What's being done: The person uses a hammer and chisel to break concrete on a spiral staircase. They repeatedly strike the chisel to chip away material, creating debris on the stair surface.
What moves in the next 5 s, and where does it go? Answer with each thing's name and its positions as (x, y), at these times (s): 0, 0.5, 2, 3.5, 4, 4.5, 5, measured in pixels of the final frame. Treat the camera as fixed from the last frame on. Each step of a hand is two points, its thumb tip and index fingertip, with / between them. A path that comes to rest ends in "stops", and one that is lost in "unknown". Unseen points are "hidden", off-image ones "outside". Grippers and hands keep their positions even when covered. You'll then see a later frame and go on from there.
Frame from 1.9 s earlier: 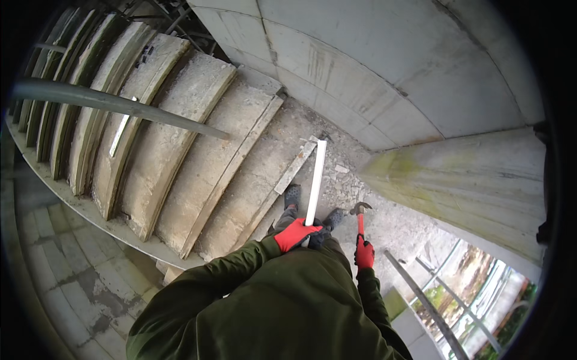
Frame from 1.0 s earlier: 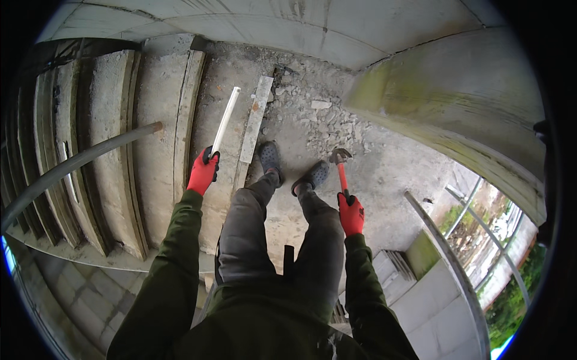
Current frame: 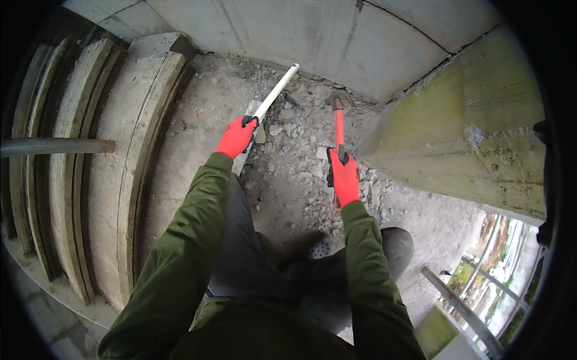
red-handled claw hammer: (340, 140) (326, 167) (324, 120) (324, 94) (336, 90) (342, 99) (326, 111)
white pipe-like chisel: (270, 99) (266, 102) (294, 122) (295, 124) (293, 122) (296, 120) (298, 121)
left hand: (255, 121)/(255, 126) (254, 117)/(247, 118) (291, 150)/(283, 145) (298, 150)/(291, 149) stops
right hand: (331, 150)/(333, 167) (322, 167)/(322, 184) (323, 127)/(318, 138) (321, 102)/(318, 116) (327, 103)/(321, 115) (326, 111)/(321, 123) (320, 116)/(318, 131)

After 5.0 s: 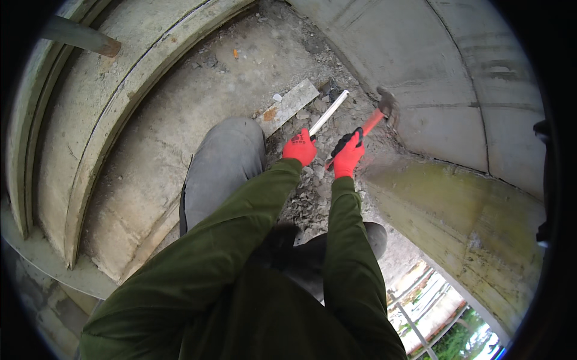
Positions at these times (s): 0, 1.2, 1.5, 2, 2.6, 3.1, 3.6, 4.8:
red-handled claw hammer: (363, 130) (327, 153) (330, 161) (329, 159) (334, 139) (359, 98) (354, 102) (362, 136)
white pipe-like chisel: (325, 117) (313, 117) (330, 130) (316, 86) (308, 84) (316, 89) stops
left hand: (313, 140)/(305, 137) (305, 136)/(295, 135) (316, 149)/(303, 145) (305, 105)/(297, 104) (298, 100)/(291, 100) (298, 106)/(293, 105) (299, 106)/(293, 103) (321, 105)/(321, 113)
right hand: (356, 131)/(344, 140) (320, 152)/(319, 161) (320, 160)/(318, 169) (320, 157)/(319, 169) (338, 144)/(324, 160) (355, 106)/(349, 117) (353, 106)/(350, 117) (361, 145)/(349, 158)

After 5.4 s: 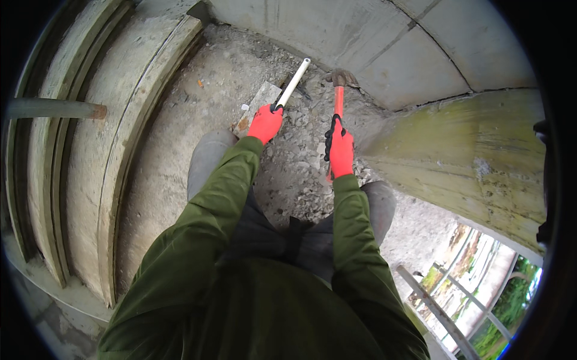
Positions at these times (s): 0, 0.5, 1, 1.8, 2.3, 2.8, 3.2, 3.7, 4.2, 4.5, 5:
red-handled claw hammer: (338, 113) (325, 85) (339, 69) (316, 65) (335, 62) (325, 75) (324, 122) (326, 137) (323, 134) (325, 134) (351, 80)
white pipe-like chisel: (289, 89) (284, 91) (285, 93) (281, 91) (278, 91) (287, 92) (285, 98) (283, 102) (279, 98) (286, 91) (290, 91)
left hand: (278, 109)/(276, 114) (277, 112)/(273, 116) (277, 113)/(272, 115) (273, 110)/(267, 112) (271, 110)/(266, 115) (276, 110)/(270, 116) (280, 104)/(278, 116) (280, 118)/(273, 126) (278, 114)/(275, 118) (281, 107)/(278, 111) (277, 109)/(274, 111)
right hand: (335, 120)/(328, 138) (322, 95)/(321, 109) (329, 80)/(325, 90) (315, 78)/(318, 90) (328, 74)/(325, 89) (315, 88)/(321, 102) (323, 121)/(319, 141) (326, 135)/(319, 153) (325, 132)/(318, 150) (325, 133)/(320, 151) (344, 89)/(334, 99)

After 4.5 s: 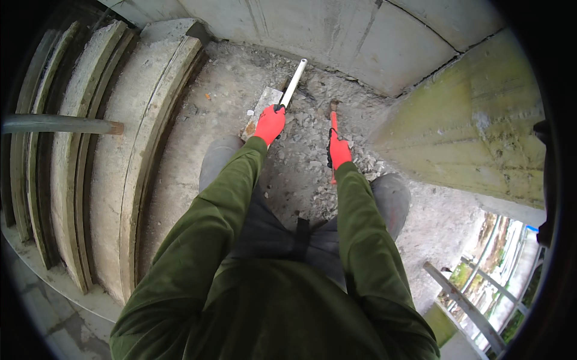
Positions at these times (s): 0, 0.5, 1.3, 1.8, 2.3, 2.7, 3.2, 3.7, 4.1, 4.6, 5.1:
red-handled claw hammer: (334, 131) (341, 68) (326, 84) (325, 109) (335, 136) (330, 136) (342, 139) (340, 129) (358, 110) (343, 107) (339, 103)
white pipe-like chisel: (288, 93) (293, 92) (294, 91) (290, 93) (297, 95) (299, 95) (317, 100) (316, 87) (316, 98) (316, 97) (311, 97)
left hand: (285, 108)/(284, 113) (282, 111)/(280, 113) (283, 111)/(280, 113) (286, 114)/(283, 118) (287, 109)/(285, 111) (291, 110)/(286, 110) (314, 111)/(307, 106) (307, 109)/(301, 107) (305, 117)/(298, 115) stops
right hand: (334, 130)/(331, 149) (335, 78)/(329, 90) (321, 87)/(325, 103) (325, 112)/(327, 131) (332, 137)/(333, 156) (330, 139)/(330, 157) (347, 128)/(340, 140) (340, 128)/(330, 143) (349, 108)/(335, 120) (349, 106)/(335, 117) (344, 102)/(332, 117)

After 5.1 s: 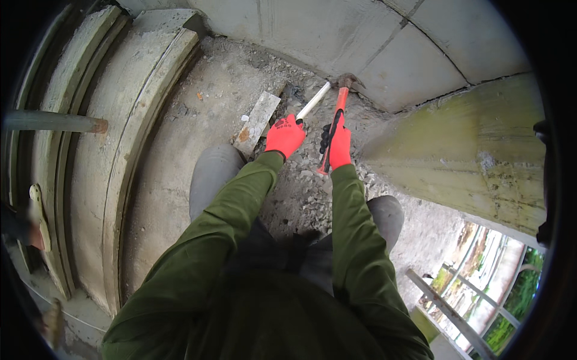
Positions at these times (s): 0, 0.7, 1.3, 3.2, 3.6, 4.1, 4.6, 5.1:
red-handled claw hammer: (339, 115) (366, 115) (343, 125) (347, 116) (345, 121) (363, 112) (378, 107) (371, 104)
white pipe-like chisel: (309, 105) (305, 110) (317, 111) (310, 113) (314, 110) (315, 109) (315, 112) (314, 116)
left hand: (301, 125)/(293, 124) (297, 130)/(290, 130) (305, 133)/(297, 135) (309, 130)/(303, 136) (309, 126)/(303, 132) (311, 128)/(306, 134) (310, 130)/(305, 137) (308, 131)/(302, 138)
right hand: (345, 115)/(331, 129) (345, 112)/(344, 125) (333, 126)/(336, 136) (341, 123)/(346, 133) (340, 119)/(343, 127) (358, 116)/(348, 127) (370, 111)/(353, 118) (363, 112)/(350, 123)

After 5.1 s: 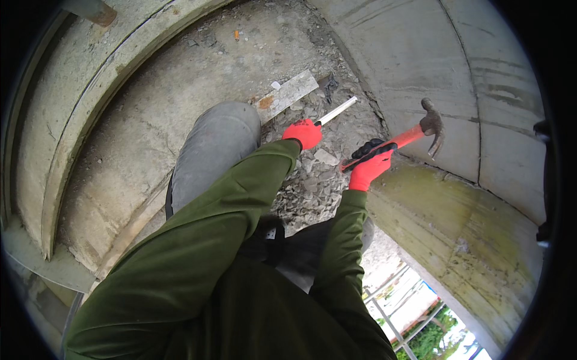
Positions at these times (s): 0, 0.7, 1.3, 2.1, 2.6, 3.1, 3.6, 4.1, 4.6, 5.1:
red-handled claw hammer: (397, 142) (352, 138) (334, 155) (365, 154) (359, 137) (346, 104) (335, 86) (341, 131) (321, 158) (321, 160)
white pipe-like chisel: (331, 115) (330, 113) (327, 114) (338, 91) (304, 73) (299, 80) (288, 83) (310, 85) (314, 112) (323, 109)
left hand: (319, 127)/(307, 128) (317, 127)/(305, 128) (315, 121)/(303, 122) (322, 118)/(313, 99) (298, 116)/(286, 90) (296, 120)/(285, 96) (289, 121)/(276, 99) (296, 117)/(292, 102) (306, 118)/(305, 122) (306, 112)/(303, 114)
right hand: (388, 145)/(368, 145) (354, 136)/(340, 148) (336, 147)/(324, 159) (363, 150)/(349, 160) (348, 138)/(339, 147) (339, 112)/(328, 122) (335, 89)/(320, 105) (336, 132)/(323, 146) (321, 154)/(307, 164) (319, 155)/(303, 165)

